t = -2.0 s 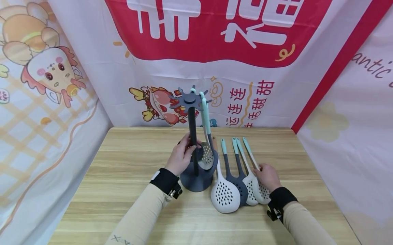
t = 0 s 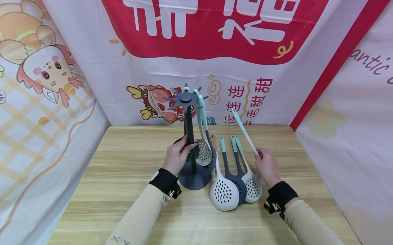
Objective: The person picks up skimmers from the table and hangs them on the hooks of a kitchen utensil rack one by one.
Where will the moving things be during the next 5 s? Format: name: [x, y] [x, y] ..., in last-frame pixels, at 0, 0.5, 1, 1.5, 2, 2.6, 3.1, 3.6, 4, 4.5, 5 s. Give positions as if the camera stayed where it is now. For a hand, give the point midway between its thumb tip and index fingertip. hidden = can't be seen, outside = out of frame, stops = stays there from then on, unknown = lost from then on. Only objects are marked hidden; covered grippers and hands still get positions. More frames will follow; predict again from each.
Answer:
white skimmer with mint handle: [255, 151] [254, 148] [252, 145] [248, 141] [243, 139] [237, 136] [233, 137] stops
right hand: [252, 151] [251, 148] [250, 146] [246, 144] [241, 144] [235, 144] [231, 145] stops

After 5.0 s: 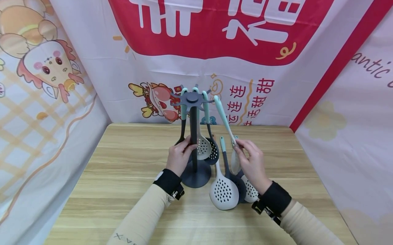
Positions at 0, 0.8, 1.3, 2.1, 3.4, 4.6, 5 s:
white skimmer with mint handle: [232, 135] [228, 137] [224, 137] [218, 137] [215, 139] stops
white skimmer with mint handle: [247, 180] [247, 180] [247, 180] [247, 180] [247, 180] [247, 180] [249, 169]
right hand: [231, 144] [228, 145] [224, 146] [217, 147] [212, 149] [235, 154] [242, 159]

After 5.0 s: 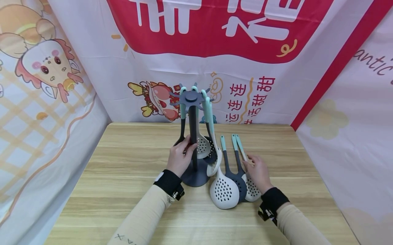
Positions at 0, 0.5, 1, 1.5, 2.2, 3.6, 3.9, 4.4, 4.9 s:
white skimmer with mint handle: [248, 169] [249, 168] [248, 168] [249, 166] [250, 162] [253, 150] [253, 148] [250, 145] [246, 143]
right hand: [242, 158] [244, 162] [244, 164] [246, 163] [247, 160] [251, 151] [250, 149] [247, 147] [243, 148]

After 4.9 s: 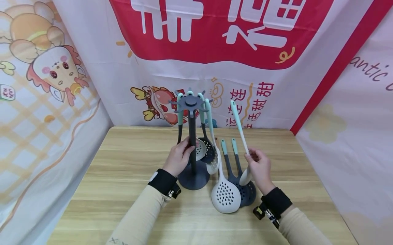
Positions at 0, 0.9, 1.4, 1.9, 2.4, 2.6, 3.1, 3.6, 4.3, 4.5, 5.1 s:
white skimmer with mint handle: [245, 145] [245, 142] [240, 140] [234, 139] [229, 140] [227, 140] [226, 141] [226, 141] [224, 141] [222, 142] [219, 142]
right hand: [243, 151] [241, 150] [236, 149] [231, 149] [226, 150] [225, 150] [224, 151] [224, 151] [222, 151] [221, 152] [218, 153]

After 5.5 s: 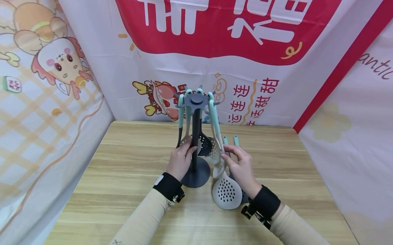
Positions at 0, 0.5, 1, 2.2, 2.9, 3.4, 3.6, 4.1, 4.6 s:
dark gray skimmer with mint handle: [243, 174] [243, 174] [243, 174] [242, 168] [247, 168] [248, 161] [248, 157] [249, 150] [249, 147]
right hand: [218, 150] [217, 149] [230, 147] [240, 165] [242, 168] [244, 163] [244, 160] [246, 155] [246, 153]

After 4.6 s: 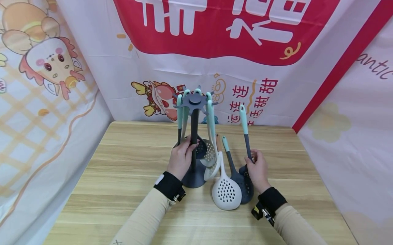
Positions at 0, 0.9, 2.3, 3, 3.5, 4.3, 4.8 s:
dark gray skimmer with mint handle: [248, 148] [245, 144] [243, 142] [238, 143] [238, 144] [235, 143] [234, 145]
right hand: [245, 153] [244, 154] [240, 153] [235, 153] [235, 154] [233, 154] [232, 155]

